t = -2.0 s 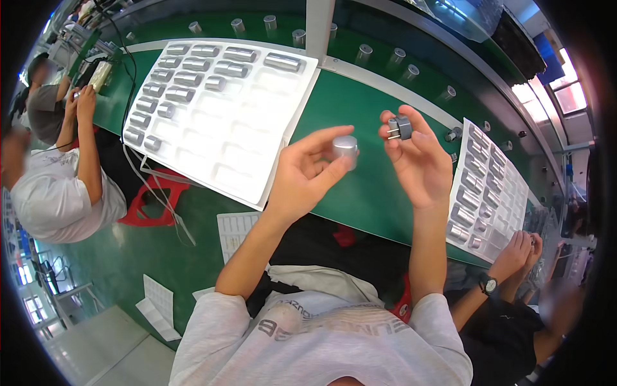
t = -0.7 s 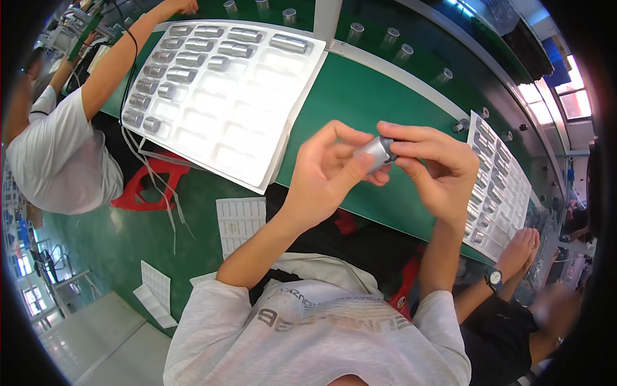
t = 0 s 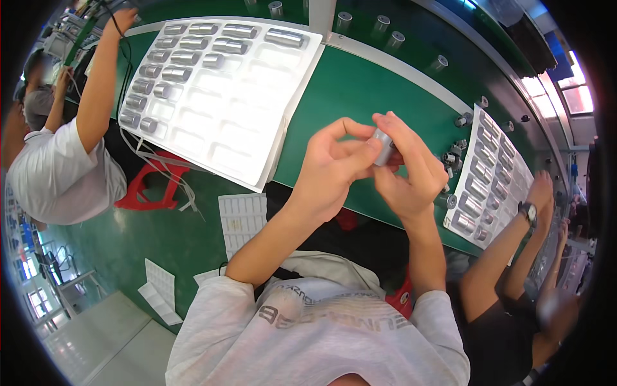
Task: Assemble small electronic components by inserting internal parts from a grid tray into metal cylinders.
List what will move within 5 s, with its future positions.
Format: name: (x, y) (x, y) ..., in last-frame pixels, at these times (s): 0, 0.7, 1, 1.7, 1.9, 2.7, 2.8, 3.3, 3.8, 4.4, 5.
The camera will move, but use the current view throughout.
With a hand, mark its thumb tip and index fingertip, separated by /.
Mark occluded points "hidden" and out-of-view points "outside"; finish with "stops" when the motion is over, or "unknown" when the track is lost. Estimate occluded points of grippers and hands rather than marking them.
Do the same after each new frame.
silver metal cylinder: (382, 148) (448, 59) hidden hidden hidden hidden hidden hidden hidden hidden hidden
silver metal cylinder: (213, 61) (218, 60) (210, 53) (335, 134) (336, 134) (363, 144) (362, 144) (367, 149) (370, 153) (379, 153) (375, 152)
dark gray plug insert: hidden hidden hidden (433, 142) (411, 144) (387, 135) (383, 140) (388, 144) (388, 144) (385, 138) (398, 146)
left hand: (374, 142)/(375, 137) (216, 64)/(218, 56) (216, 63)/(212, 52) (351, 154)/(321, 125) (351, 154)/(332, 132) (340, 139)/(359, 132) (341, 140)/(357, 130) (347, 149)/(361, 131) (351, 151)/(365, 136) (366, 165)/(367, 142) (366, 168)/(369, 141)
right hand: (381, 149)/(385, 121) (444, 57)/(445, 46) (461, 103)/(465, 88) (442, 145)/(439, 130) (413, 161)/(420, 135) (390, 155)/(389, 130) (386, 159)/(389, 131) (386, 161)/(395, 145) (390, 158)/(398, 145) (376, 151)/(390, 122) (396, 145)/(399, 126)

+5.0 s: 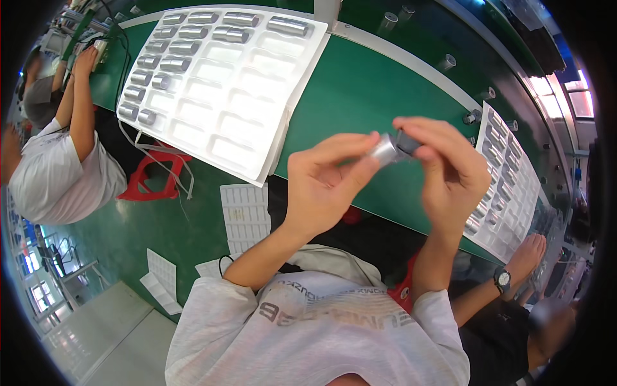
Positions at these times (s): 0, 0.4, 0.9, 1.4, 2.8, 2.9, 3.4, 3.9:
silver metal cylinder: (383, 150) (386, 149) (386, 153) (387, 148) (447, 29) hidden hidden hidden
dark gray plug insert: (407, 143) (422, 136) (407, 142) (403, 137) (458, 29) hidden hidden hidden
silver metal cylinder: (181, 65) (181, 65) (181, 65) (181, 65) (181, 65) (180, 66) (174, 70) (172, 132)
left hand: (371, 164)/(375, 135) (370, 161)/(375, 133) (372, 163)/(378, 134) (375, 162)/(377, 132) (258, 87)/(261, 65) (185, 69)/(188, 54) (165, 76)/(176, 60) (152, 135)/(167, 107)
right hand: (405, 142)/(409, 122) (422, 148)/(428, 120) (410, 154)/(415, 126) (400, 154)/(408, 133) (448, 25)/(453, 19) (456, 38)/(461, 29) (484, 34)/(486, 26) (506, 88)/(506, 87)

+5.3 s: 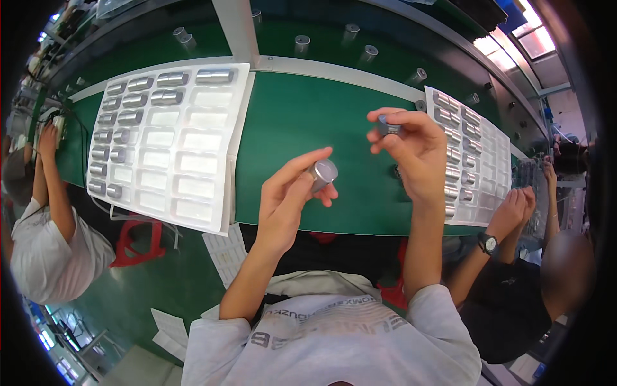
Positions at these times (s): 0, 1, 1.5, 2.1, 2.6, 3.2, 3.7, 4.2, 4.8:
silver metal cylinder: (323, 175) (328, 185) (329, 188) (326, 169) (387, 39) hidden hidden hidden hidden
dark gray plug insert: (389, 126) (342, 170) (339, 174) (337, 166) hidden hidden hidden hidden hidden
silver metal cylinder: (115, 190) (115, 190) (115, 190) (115, 190) (115, 188) (155, 172) (325, 176) (311, 156) (332, 176)
dark gray plug insert: hidden hidden hidden hidden hidden (416, 154) (397, 137) (385, 150) (380, 159)
left hand: (310, 175)/(326, 151) (312, 178)/(328, 163) (314, 181)/(329, 168) (315, 168)/(315, 156) (111, 190)/(103, 183) (137, 166)/(148, 154) (327, 196)/(327, 170) (318, 163)/(317, 142) (317, 174)/(332, 155)
right hand: (383, 142)/(391, 114) (347, 183)/(333, 151) (338, 200)/(329, 161) (329, 187)/(322, 150) (384, 43)/(380, 27) (413, 158)/(414, 145) (414, 140)/(397, 115) (399, 155)/(387, 138) (386, 169)/(381, 138)

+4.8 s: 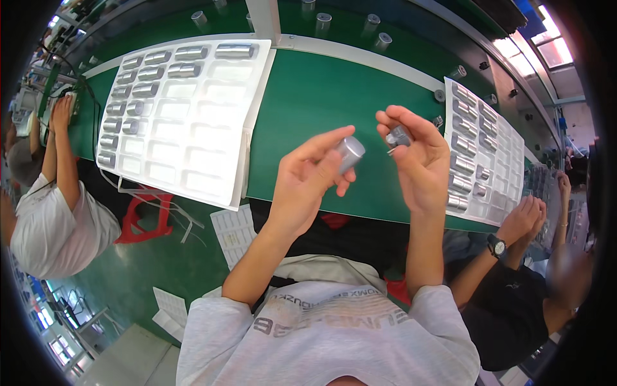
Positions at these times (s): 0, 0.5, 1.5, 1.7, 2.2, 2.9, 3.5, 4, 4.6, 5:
silver metal cylinder: (348, 153) (353, 171) (349, 170) (348, 169) (351, 162) (365, 43) hidden hidden hidden hidden
dark gray plug insert: (398, 138) (386, 147) (375, 158) (374, 159) (369, 142) (396, 43) hidden hidden hidden hidden
silver metal cylinder: (130, 126) (130, 126) (130, 126) (130, 126) (130, 126) (130, 126) (120, 124) (260, 153) (329, 153) (340, 155)
dark gray plug insert: hidden hidden hidden hidden hidden hidden hidden (444, 99) (385, 133) (382, 137)
left hand: (333, 149)/(350, 132) (342, 155)/(357, 153) (348, 161)/(358, 152) (347, 163)/(357, 150) (351, 157)/(361, 148) (299, 132)/(299, 109) (123, 125)/(116, 119) (235, 149)/(261, 125) (334, 147)/(344, 137) (333, 157)/(343, 136)
right hand: (403, 149)/(400, 117) (386, 167)/(397, 141) (380, 173)/(386, 149) (375, 174)/(380, 158) (359, 163)/(370, 135) (379, 56)/(378, 39) (444, 88)/(440, 72) (437, 111)/(440, 93) (382, 149)/(380, 113) (381, 153)/(381, 120)

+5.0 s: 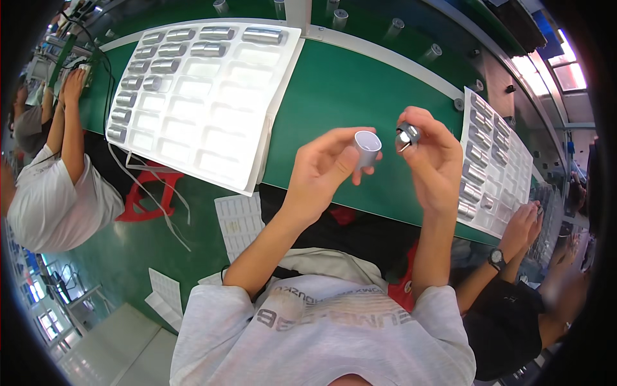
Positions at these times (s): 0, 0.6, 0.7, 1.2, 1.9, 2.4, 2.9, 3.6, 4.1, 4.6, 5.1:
silver metal cylinder: (365, 149) (331, 140) (340, 141) (266, 209) hidden hidden hidden (274, 188) (274, 188) (257, 187) (234, 185)
dark gray plug insert: (407, 136) (398, 135) (394, 133) (400, 149) (376, 227) (380, 243) (375, 241) hidden hidden hidden hidden
left hand: (359, 150)/(368, 131) (341, 147)/(331, 140) (347, 152)/(334, 140) (362, 134)/(361, 126) (316, 202)/(318, 190) (283, 169)/(290, 160) (247, 237)/(252, 235) (257, 263)/(262, 262) (236, 253)/(228, 264) (235, 255)/(223, 271) (214, 247)/(206, 247)
right hand: (404, 151)/(407, 120) (405, 145)/(402, 117) (400, 144)/(397, 117) (388, 165)/(394, 148) (383, 230)/(379, 221) (387, 244)/(380, 233) (384, 245)/(376, 229) (276, 243)/(277, 245) (296, 194)/(299, 190) (291, 193)/(292, 182) (226, 186)/(232, 193)

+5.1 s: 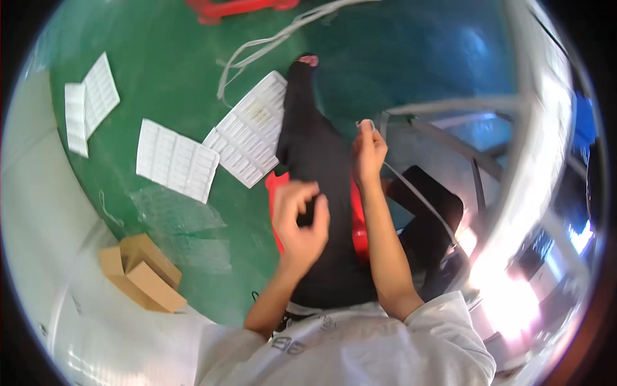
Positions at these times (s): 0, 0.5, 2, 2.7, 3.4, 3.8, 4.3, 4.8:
silver metal cylinder: (365, 125) (457, 276) (468, 313) (476, 296) stops
dark gray plug insert: hidden (446, 314) (474, 328) (486, 300) (485, 307) (483, 306) (486, 302) (484, 300)
left hand: (321, 198)/(316, 191) (455, 298)/(472, 285) (472, 325)/(478, 315) (485, 299)/(479, 296) stops
right hand: (367, 122)/(357, 130) (459, 312)/(462, 298) (467, 330)/(477, 328) (476, 301)/(493, 305) (484, 311)/(485, 310) (482, 309)/(482, 309) (475, 301)/(492, 303) (475, 297)/(490, 298)

